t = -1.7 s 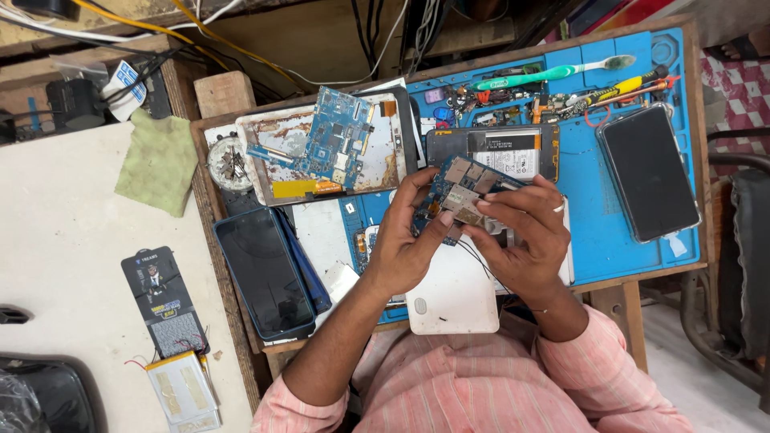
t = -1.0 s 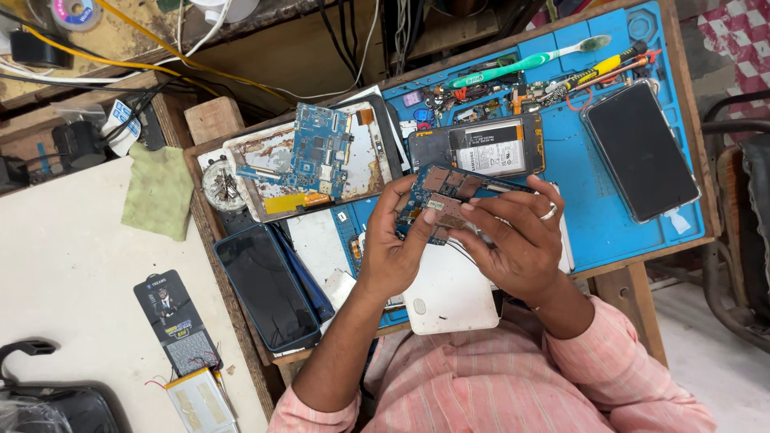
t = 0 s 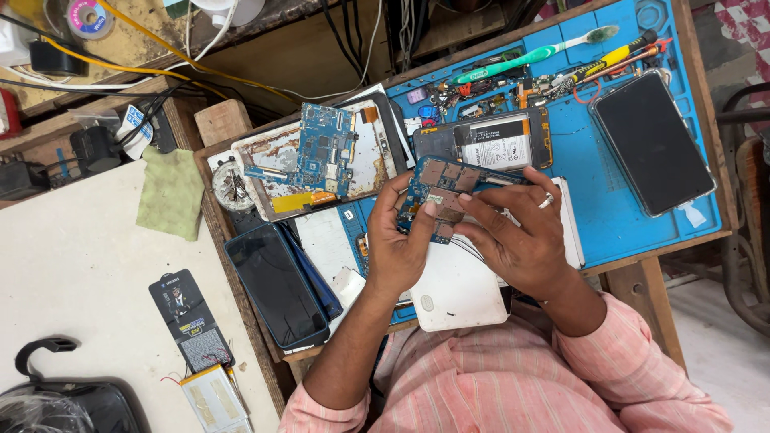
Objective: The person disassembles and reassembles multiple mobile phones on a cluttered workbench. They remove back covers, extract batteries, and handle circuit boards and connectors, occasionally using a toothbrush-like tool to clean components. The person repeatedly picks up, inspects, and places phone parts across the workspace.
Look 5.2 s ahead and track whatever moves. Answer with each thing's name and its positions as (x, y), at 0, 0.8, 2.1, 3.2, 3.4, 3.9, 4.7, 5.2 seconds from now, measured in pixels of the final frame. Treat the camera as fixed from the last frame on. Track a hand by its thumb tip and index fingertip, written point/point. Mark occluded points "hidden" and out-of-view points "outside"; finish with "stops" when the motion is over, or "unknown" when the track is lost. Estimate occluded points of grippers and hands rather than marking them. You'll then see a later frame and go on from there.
left hand: (434, 203)/(425, 175) (438, 206)/(428, 176) (449, 214)/(432, 174) (446, 211)/(438, 181) (447, 211)/(439, 185) (446, 213)/(441, 186) stops
right hand: (455, 234)/(462, 202) (459, 226)/(472, 205) (463, 222)/(479, 202) stops

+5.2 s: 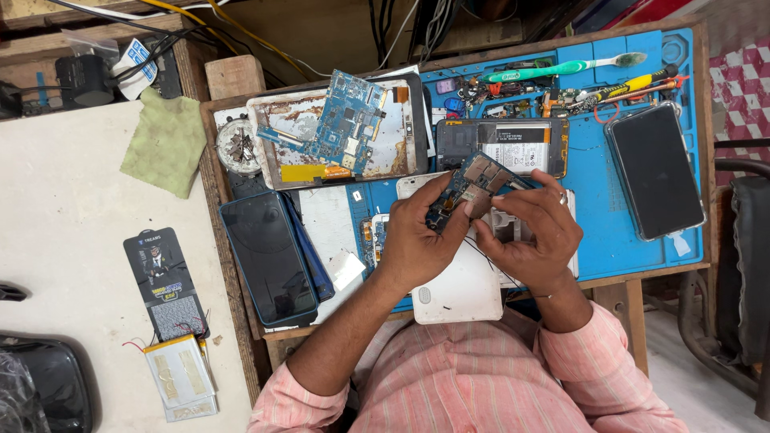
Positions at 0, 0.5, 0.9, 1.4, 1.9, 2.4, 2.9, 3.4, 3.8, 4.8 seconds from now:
blue L-shaped circuit board with black wires: (472, 188) (472, 189) (472, 192) (466, 195) (468, 192) (466, 190) (471, 200) (469, 199) (473, 186) (456, 177)
left hand: (468, 208)/(459, 175) (468, 206)/(462, 174) (468, 203)/(468, 181) (462, 206)/(463, 187) (460, 205)/(460, 184) (457, 203)/(459, 184) (473, 213)/(472, 189) (473, 212)/(472, 192) (472, 219)/(471, 189) (453, 205)/(459, 198)
right hand: (476, 219)/(498, 201) (476, 220)/(498, 199) (476, 220)/(498, 200) (473, 222)/(498, 208) (478, 222)/(500, 207) (479, 219)/(499, 201) (500, 214)/(515, 180) (493, 209)/(496, 188) (499, 185)/(505, 152) (470, 209)/(496, 163)

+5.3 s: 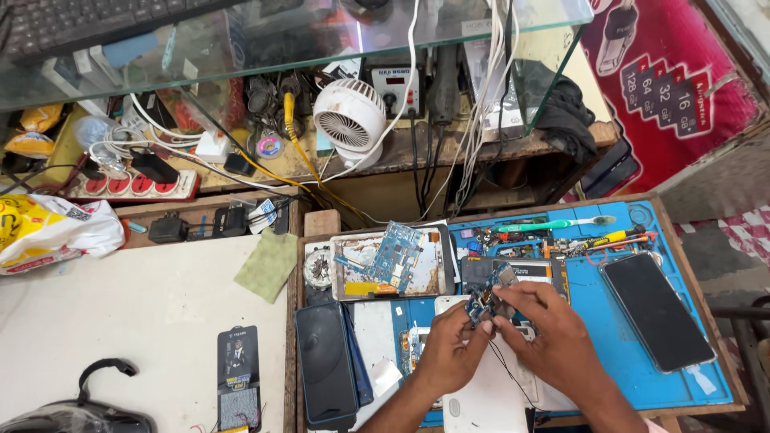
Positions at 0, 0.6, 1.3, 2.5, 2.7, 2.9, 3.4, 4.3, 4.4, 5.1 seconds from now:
blue L-shaped circuit board with black wires: (490, 298) (489, 303) (506, 302) (511, 307) (512, 307) (512, 307) (504, 305) stops
small metal shield plate: hidden hidden hidden (521, 327) (520, 327) (521, 327) (560, 316) (533, 319) (539, 314) (592, 301)
left hand: (488, 323)/(495, 318) (480, 323)/(488, 319) (486, 321)/(481, 274) (495, 326)/(493, 283) (495, 326)/(494, 284) (496, 326)/(494, 284) (495, 333)/(481, 291) (494, 327)/(478, 281) (495, 328)/(480, 280) (493, 329)/(485, 283)
right hand: (499, 324)/(498, 290) (526, 307)/(526, 288) (575, 273)/(583, 267) (532, 340)/(543, 319) (532, 339)/(541, 321) (534, 338)/(544, 322) (549, 336)/(580, 326) (526, 346)/(548, 328) (543, 338)/(557, 324) (625, 308)/(595, 301)

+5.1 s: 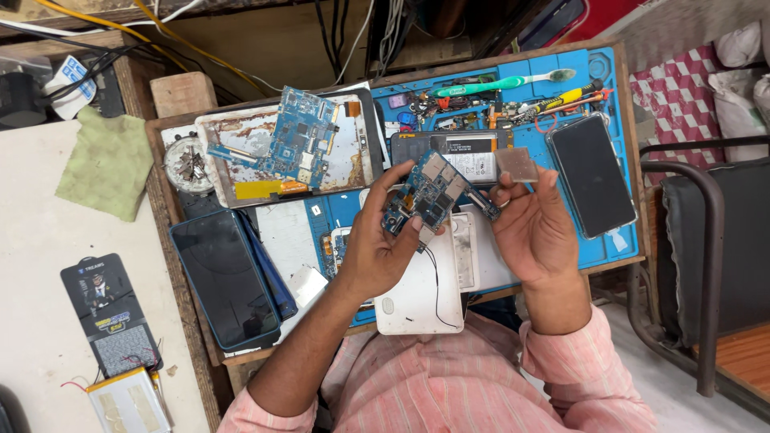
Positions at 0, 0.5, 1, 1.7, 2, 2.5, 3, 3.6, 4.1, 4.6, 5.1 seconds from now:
blue L-shaped circuit board with black wires: (430, 192) (411, 183) (335, 173) (221, 239) (225, 236) (229, 241) (293, 269) (137, 288) (189, 281) (190, 283) (168, 298)
small metal shield plate: (516, 166) (554, 160) (505, 206) (481, 200) (481, 200) (481, 200) (481, 200) (491, 196) (484, 197) hidden hidden
white tablet back cover: (416, 267) (416, 267) (416, 267) (403, 256) (487, 201) (531, 183) (333, 244) (176, 298) (211, 297) (225, 290) (240, 285)
left hand: (417, 218)/(405, 162) (399, 208)/(387, 153) (320, 195)/(300, 137) (199, 258)/(173, 222) (203, 251)/(179, 219) (201, 251)/(189, 226) (260, 269)/(251, 253) (122, 293)/(94, 295) (174, 280)/(131, 262) (183, 279)/(131, 264) (117, 300)/(110, 290)
right hand: (556, 174)/(524, 168) (566, 183)/(575, 173) (507, 220)/(529, 205) (439, 251)/(442, 223) (532, 205)/(537, 188) (569, 186)/(556, 173) (391, 246)/(395, 220) (482, 212)/(497, 190) (481, 216)/(488, 199) (317, 324)/(301, 305) (304, 303)/(288, 296)

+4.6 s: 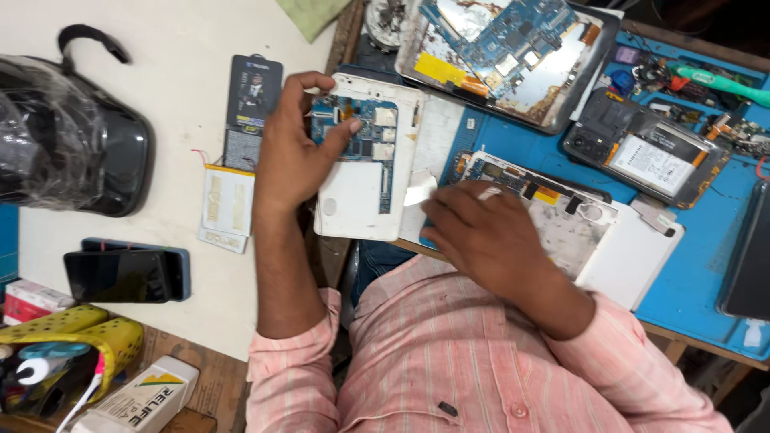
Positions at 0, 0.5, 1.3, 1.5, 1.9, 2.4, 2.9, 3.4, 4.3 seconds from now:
blue L-shaped circuit board with black wires: (359, 130) (336, 132) (580, 151) (608, 170) (600, 184) (585, 179) (565, 174) (565, 171) (578, 173)
small metal shield plate: hidden hidden (634, 197) (647, 202) (615, 207) (573, 210) (550, 195) (572, 188) (586, 179)
white tablet back cover: (368, 158) (381, 166) stops
left hand: (355, 123)/(329, 83) (302, 107)/(300, 96) (548, 140)/(567, 103) (579, 163)/(602, 132) (563, 180)/(594, 163) (569, 191)/(578, 181) (543, 180)/(548, 175) (531, 178)/(533, 176) (503, 160)/(503, 168)
right hand: (436, 233)/(435, 208) (433, 210)/(424, 194) (645, 216)/(692, 184) (655, 226)/(708, 194) (633, 219)/(670, 190) (595, 222)/(608, 184) (577, 212)/(582, 180) (602, 207)/(609, 180) (614, 204)/(645, 169)

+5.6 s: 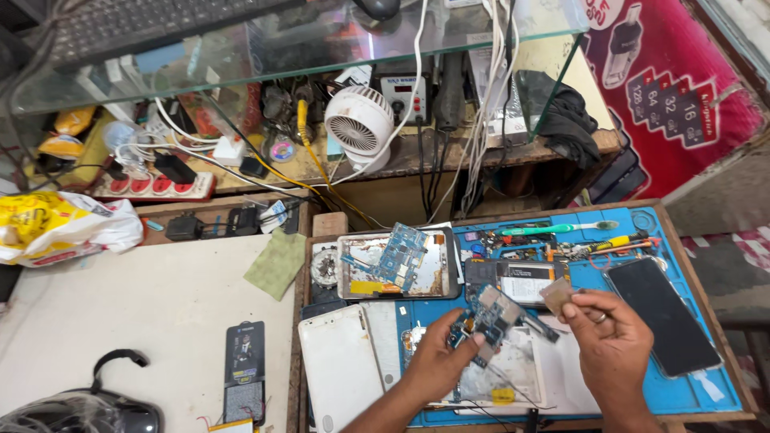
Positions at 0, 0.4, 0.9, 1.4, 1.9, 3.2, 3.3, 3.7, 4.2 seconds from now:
blue L-shaped circuit board with black wires: (488, 322) (504, 312) (508, 321) (508, 321) (508, 321) (507, 322) stops
small metal shield plate: (557, 296) (532, 326) (521, 327) (519, 327) (516, 326) (519, 349) (520, 348) (580, 337) (544, 333)
left hand: (482, 339)/(485, 322) (495, 337)/(488, 300) (501, 350)/(494, 307) (503, 350)/(499, 307) (501, 349)/(495, 308) (493, 349)/(487, 304) stops
right hand: (565, 309)/(574, 294) (542, 343)/(553, 306) (525, 353)/(535, 306) (520, 350)/(530, 305) (518, 349)/(528, 305) (518, 369)/(539, 344) (523, 368)/(542, 343) (594, 352)/(589, 321) (552, 346)/(557, 315)

